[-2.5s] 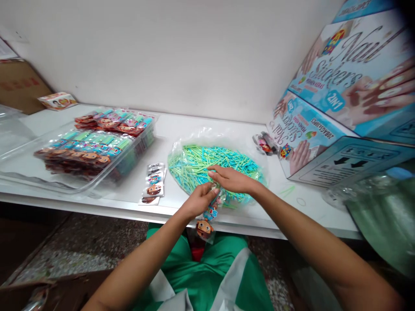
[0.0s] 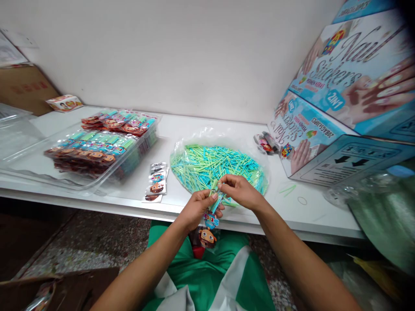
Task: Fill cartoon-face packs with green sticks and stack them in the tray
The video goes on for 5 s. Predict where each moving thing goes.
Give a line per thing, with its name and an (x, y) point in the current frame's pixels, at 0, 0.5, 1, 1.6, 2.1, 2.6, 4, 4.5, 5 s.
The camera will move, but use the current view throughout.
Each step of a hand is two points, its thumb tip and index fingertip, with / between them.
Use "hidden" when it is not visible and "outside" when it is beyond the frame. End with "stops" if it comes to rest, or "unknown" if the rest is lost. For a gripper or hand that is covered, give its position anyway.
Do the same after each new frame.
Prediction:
cartoon-face pack: (210, 223) (210, 230) (207, 210) (208, 207) (127, 151) hidden hidden hidden hidden
bunch of green and blue sticks: (215, 194) (216, 199) (210, 193) (206, 194) (124, 135) hidden hidden hidden hidden
cartoon-face pack: hidden hidden hidden hidden hidden (151, 185) (152, 181) (202, 217) (196, 217)
left hand: (219, 194)/(220, 199) (218, 197)/(221, 205) (214, 193)/(214, 194) (210, 205)/(208, 193) (130, 152)/(123, 138) unknown
right hand: (220, 186)/(219, 189) (222, 189)/(216, 181) (221, 189)/(219, 172) (216, 188)/(203, 180) (224, 178)/(220, 168) (223, 182)/(219, 177) (221, 194)/(217, 187) (205, 207)/(208, 213) (228, 189)/(228, 183)

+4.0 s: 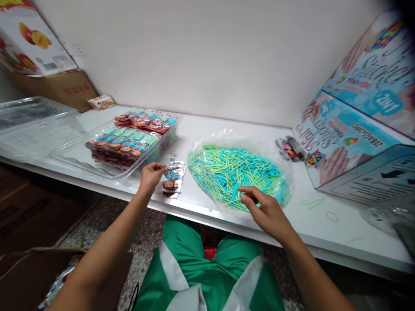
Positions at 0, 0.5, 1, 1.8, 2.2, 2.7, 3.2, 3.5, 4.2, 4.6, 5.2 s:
cartoon-face pack: (172, 176) (220, 217) (214, 217) (215, 216) (216, 214) (217, 214) (218, 212) (235, 209) (226, 209) (220, 212) (218, 201)
bunch of green and blue sticks: hidden hidden hidden hidden hidden hidden (250, 180) (245, 182) (239, 187) (241, 188) (242, 193)
left hand: (170, 169)/(166, 170) (222, 197)/(224, 199) (217, 196)/(217, 199) (219, 197)/(219, 199) (220, 194)/(220, 196) (221, 194)/(222, 196) (221, 194)/(222, 196) (239, 192)/(241, 193) (237, 194)/(237, 195) (233, 197)/(231, 201) (231, 195)/(228, 203)
right hand: (240, 197)/(236, 189) (222, 207)/(224, 214) (245, 192)/(246, 186) (238, 190)/(245, 193) (248, 174)/(249, 178) (249, 167)/(250, 171) (250, 165)/(248, 169) (245, 170)/(245, 173) (240, 191)/(242, 195) (242, 195)/(245, 200) (241, 200)/(246, 204)

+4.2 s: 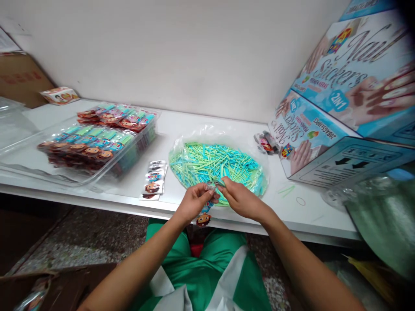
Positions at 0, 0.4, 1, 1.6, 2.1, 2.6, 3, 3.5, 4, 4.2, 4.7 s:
cartoon-face pack: (206, 208) (202, 211) (199, 200) (199, 214) (201, 197) (201, 198) (202, 199) (205, 201) (212, 203) (200, 228) (202, 232)
bunch of green and blue sticks: (220, 184) (222, 185) (223, 189) (222, 190) (219, 196) (217, 197) (217, 198) (216, 198) (216, 195) (214, 197) (209, 191)
left hand: (218, 191)/(218, 192) (215, 195)/(213, 198) (212, 193)/(210, 201) (214, 196)/(213, 198) (211, 197)/(210, 200) (211, 199)/(210, 203) (211, 200)/(209, 205) (212, 203)/(210, 204) (215, 206)/(214, 210) (221, 206)/(218, 215) (213, 199)/(216, 203)
right hand: (221, 188)/(223, 192) (223, 192)/(226, 196) (222, 197)/(227, 200) (222, 198)/(227, 200) (221, 201)/(227, 204) (221, 203)/(227, 206) (222, 204)/(226, 205) (220, 206)/(221, 201) (218, 208)/(211, 195) (210, 190)/(214, 194) (216, 191)/(216, 195)

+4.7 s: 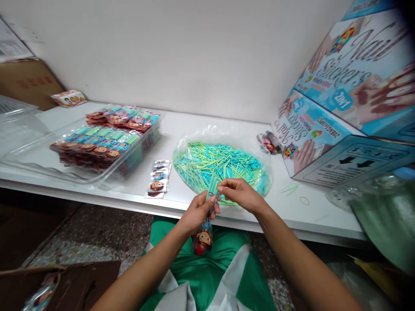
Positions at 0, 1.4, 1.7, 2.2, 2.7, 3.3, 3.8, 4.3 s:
cartoon-face pack: (206, 228) (207, 231) (207, 232) (207, 232) (206, 232) (207, 213) (209, 206) (213, 194)
left hand: (217, 196)/(220, 200) (218, 197)/(223, 203) (220, 199)/(224, 206) (220, 199)/(225, 207) (220, 200)/(225, 208) (213, 194)/(217, 196) (215, 205)/(216, 192) (214, 204)/(211, 192)
right hand: (219, 188)/(219, 193) (222, 187)/(219, 183) (220, 188)/(219, 191) (219, 187)/(218, 187) (225, 191)/(223, 194) (221, 191)/(221, 173) (222, 193)/(208, 183) (231, 183)/(230, 162)

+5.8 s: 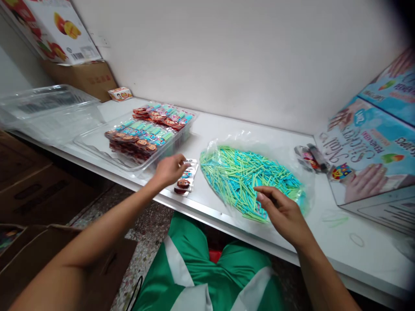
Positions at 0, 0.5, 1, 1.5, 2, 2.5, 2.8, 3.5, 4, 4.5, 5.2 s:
cartoon-face pack: (185, 179) (186, 175) (227, 212) (232, 226) (226, 233) (225, 234) (228, 224) (235, 209) (241, 198) (256, 188) (256, 186)
bunch of green and blue sticks: hidden hidden hidden hidden hidden (258, 192) (268, 192) (273, 185) (268, 198) (251, 210) (248, 204)
left hand: (187, 162)/(183, 161) (185, 169)/(180, 169) (224, 196)/(215, 192) (239, 203)/(237, 204) (238, 211)/(235, 212) (238, 210)/(237, 215) (239, 202)/(237, 206) (243, 188)/(242, 188) (245, 175)/(245, 176) (271, 183)/(270, 184) (271, 186)/(269, 186)
right hand: (260, 197)/(255, 190) (272, 206)/(265, 198) (239, 204)/(235, 200) (239, 214)/(240, 223) (257, 202)/(256, 209) (260, 196)/(262, 198) (267, 185)/(270, 190) (273, 181)/(270, 183) (266, 195)/(262, 198) (250, 211)/(245, 216) (249, 215)/(250, 225)

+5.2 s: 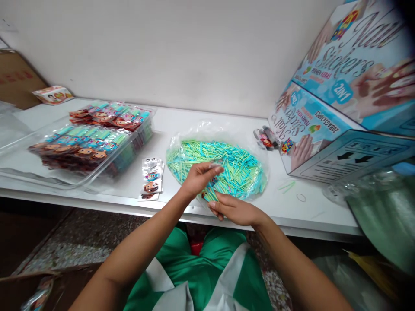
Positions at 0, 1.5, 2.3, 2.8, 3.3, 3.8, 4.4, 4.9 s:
cartoon-face pack: (213, 175) (210, 187) (202, 229) (203, 229) (206, 231) (205, 232) stops
bunch of green and blue sticks: (210, 194) (218, 186) (215, 199) (209, 191) (211, 191) stops
left hand: (224, 172)/(226, 173) (212, 190)/(210, 189) (227, 205)/(224, 211) (216, 195)/(218, 198) stops
right hand: (210, 204)/(214, 213) (227, 194)/(220, 187) (206, 185)/(201, 177) (214, 189)/(216, 192) (219, 190)/(216, 187) (220, 189)/(218, 190) (218, 187)/(219, 192) (217, 188)/(216, 189)

